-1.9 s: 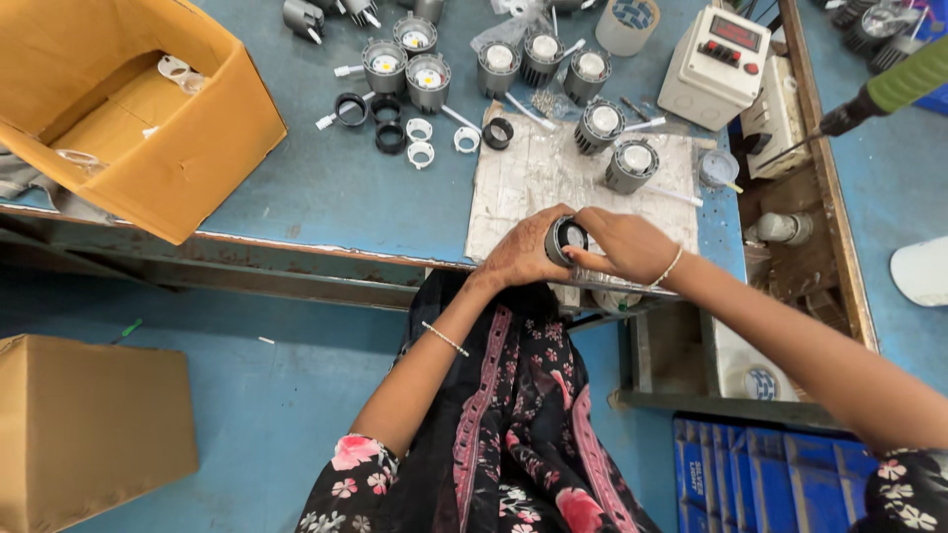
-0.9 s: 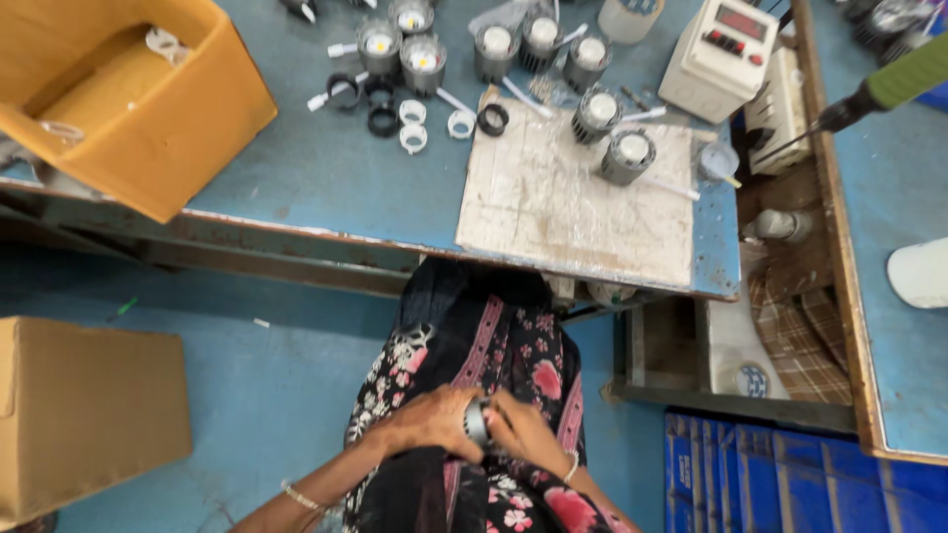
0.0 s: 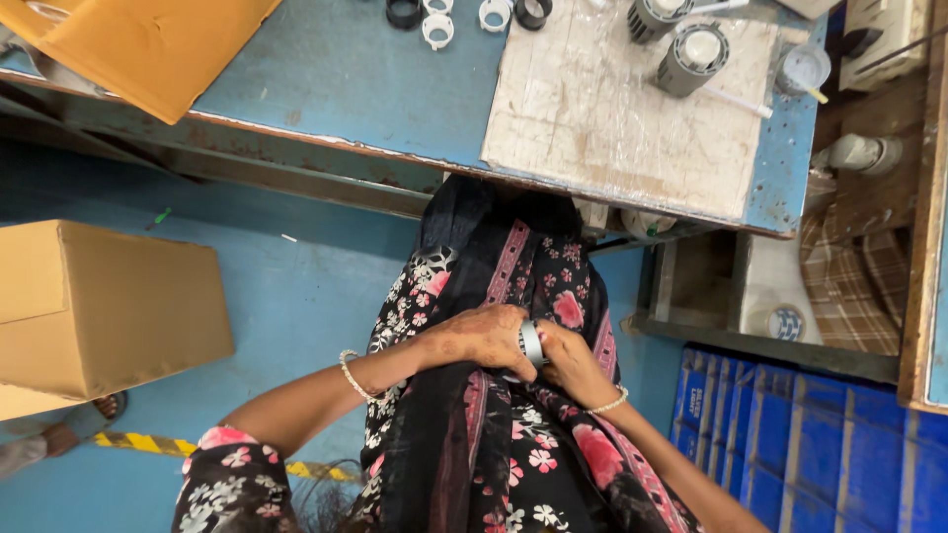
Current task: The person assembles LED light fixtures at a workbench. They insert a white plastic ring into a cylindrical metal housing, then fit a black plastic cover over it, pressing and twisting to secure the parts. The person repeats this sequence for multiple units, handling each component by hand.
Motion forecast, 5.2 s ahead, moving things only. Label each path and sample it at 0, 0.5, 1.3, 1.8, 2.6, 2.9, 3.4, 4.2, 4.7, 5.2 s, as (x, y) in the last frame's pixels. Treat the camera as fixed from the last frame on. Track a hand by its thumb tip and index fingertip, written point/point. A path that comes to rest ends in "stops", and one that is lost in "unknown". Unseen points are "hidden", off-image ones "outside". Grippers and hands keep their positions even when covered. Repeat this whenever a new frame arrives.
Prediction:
grey metal LED housing with black ring fitted: (530, 343) (535, 281) (537, 289) (546, 296) (546, 304) (547, 305) (543, 295) (541, 306) (541, 320) (542, 346)
left hand: (524, 381)/(518, 342) (541, 318)/(544, 263) (522, 328)/(554, 247) (533, 336)/(564, 253) (531, 327)/(575, 249) (538, 343)/(571, 260) (536, 329)/(557, 249) (533, 345)/(562, 266) (529, 361)/(567, 273) (526, 376)/(561, 294)
right hand: (543, 336)/(533, 350) (565, 300)/(571, 295) (543, 312)/(567, 291) (550, 312)/(570, 311) (565, 281)/(563, 302) (562, 306)/(576, 306) (565, 294)/(571, 304) (559, 308)/(573, 312) (558, 313)/(566, 325) (552, 320)/(552, 360)

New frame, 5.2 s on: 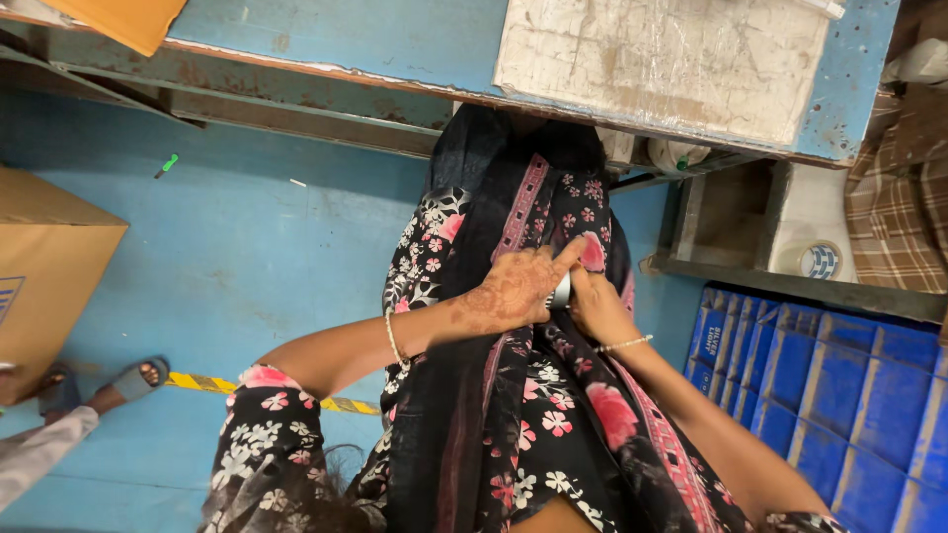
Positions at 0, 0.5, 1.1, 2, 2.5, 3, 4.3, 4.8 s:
grey metal LED housing with black ring fitted: (560, 289) (556, 247) (562, 243) (554, 306) (552, 293) (556, 306) (559, 298) (561, 309)
left hand: (544, 319)/(581, 234) (549, 286)/(579, 203) (552, 280)/(582, 191) (535, 332)/(582, 320) (540, 315)/(591, 245) (553, 327)/(595, 282) (543, 309)/(608, 300) (557, 334)/(619, 268)
right hand: (571, 261)/(570, 302) (568, 247)/(588, 258) (576, 245)/(587, 253) (566, 325)/(578, 280) (576, 314)/(579, 262) (572, 312)/(574, 274) (585, 319)/(591, 258) (582, 318)/(591, 284)

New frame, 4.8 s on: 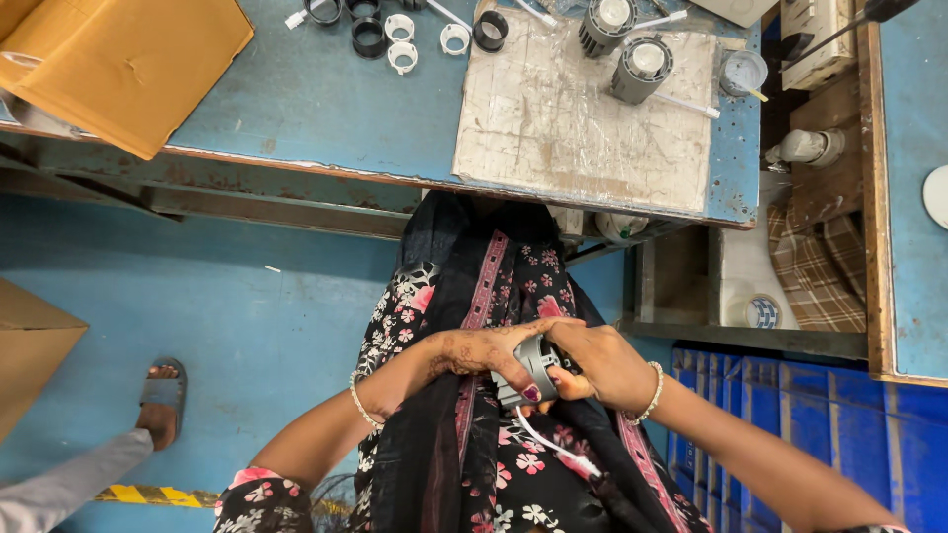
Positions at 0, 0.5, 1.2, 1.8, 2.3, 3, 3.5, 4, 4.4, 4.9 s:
grey metal LED housing with black ring fitted: (529, 370) (544, 282) (493, 359) (492, 369) (496, 367) (503, 370) (512, 388) (493, 237) (509, 249) (511, 269)
left hand: (526, 394)/(578, 327) (543, 305)/(556, 213) (483, 385)/(517, 321) (480, 399)/(512, 333) (491, 397)/(509, 329) (499, 402)/(526, 338) (513, 423)/(524, 353) (515, 277)/(490, 187) (536, 308)/(512, 194) (522, 326)/(523, 213)
right hand: (549, 376)/(555, 345) (536, 303)/(554, 247) (492, 371)/(495, 335) (490, 382)/(501, 355) (492, 366)/(503, 344) (507, 368)/(514, 348) (512, 380)/(518, 369) (544, 291)/(545, 215) (510, 298)/(511, 229) (557, 295)/(530, 265)

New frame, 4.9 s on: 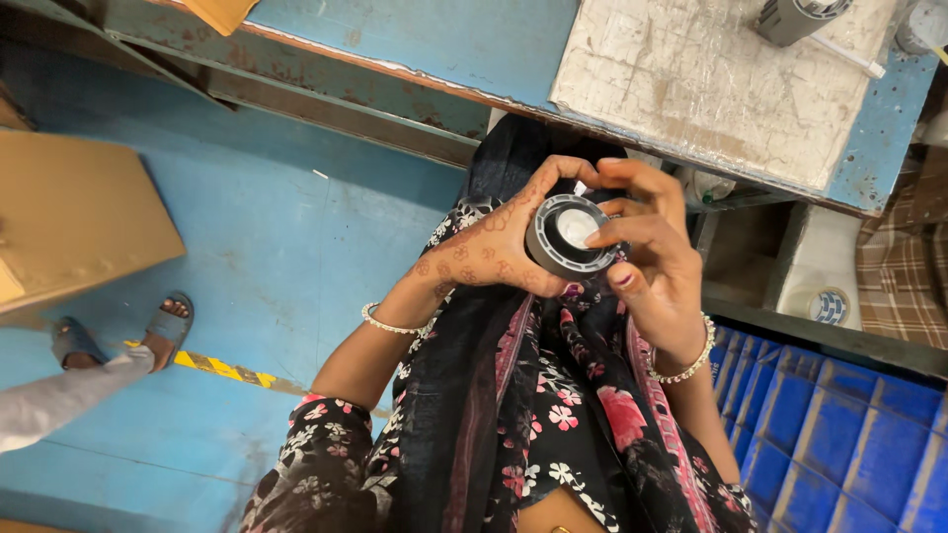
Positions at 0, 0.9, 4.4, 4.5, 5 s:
grey metal LED housing with white wire: hidden hidden outside (601, 19) (641, 53)
left hand: (569, 291)/(594, 178) (565, 283)/(576, 147) outside (649, 39)/outside (642, 93)/(662, 1)
right hand: (618, 276)/(593, 236) (648, 291)/(622, 258) (704, 56)/(699, 57) outside/(730, 0) outside

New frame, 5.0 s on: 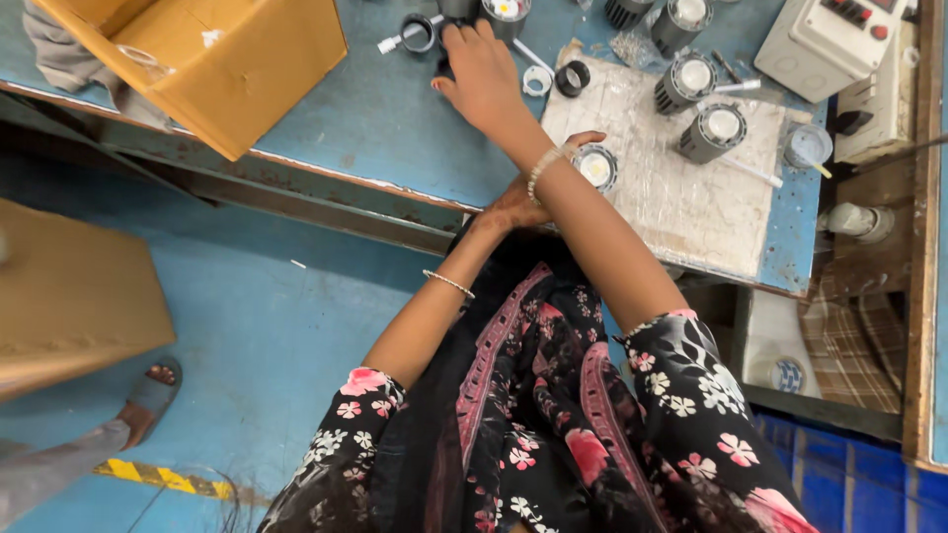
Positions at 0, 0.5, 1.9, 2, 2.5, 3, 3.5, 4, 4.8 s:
black plastic ring cover: (446, 68) hidden (597, 167) stops

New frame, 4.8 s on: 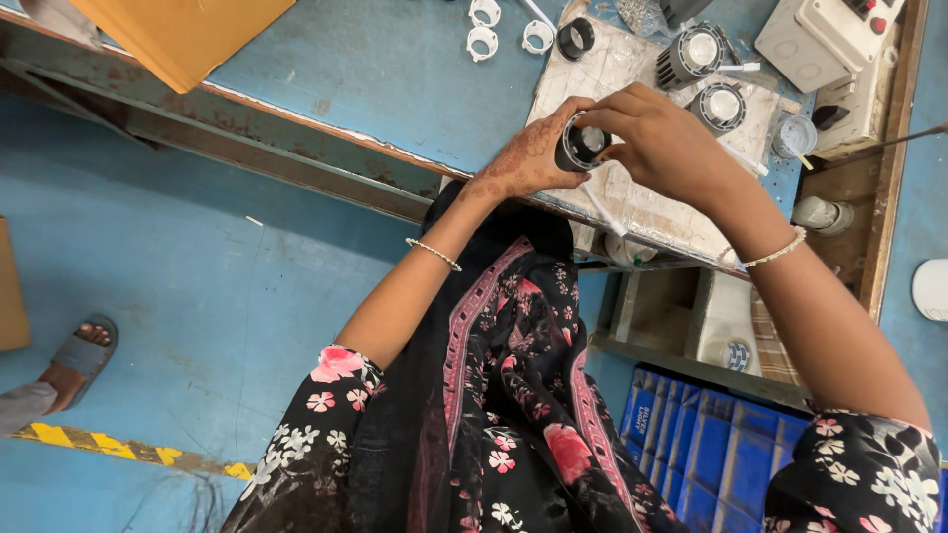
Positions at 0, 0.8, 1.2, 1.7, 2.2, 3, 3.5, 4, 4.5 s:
left hand: (587, 182)/(593, 106) (574, 189)/(591, 117) (572, 189)/(589, 118) (570, 191)/(592, 123) (573, 190)/(588, 119) (574, 190)/(588, 123) (571, 189)/(592, 124) (572, 190)/(589, 125) (573, 191)/(588, 117)
right hand: (603, 159)/(584, 123) (574, 168)/(600, 126) (577, 165)/(587, 116) (561, 159)/(601, 129) (551, 131)/(597, 126) (591, 174)/(584, 128) (565, 150)/(600, 125) (576, 166)/(601, 131) (570, 161)/(595, 126)

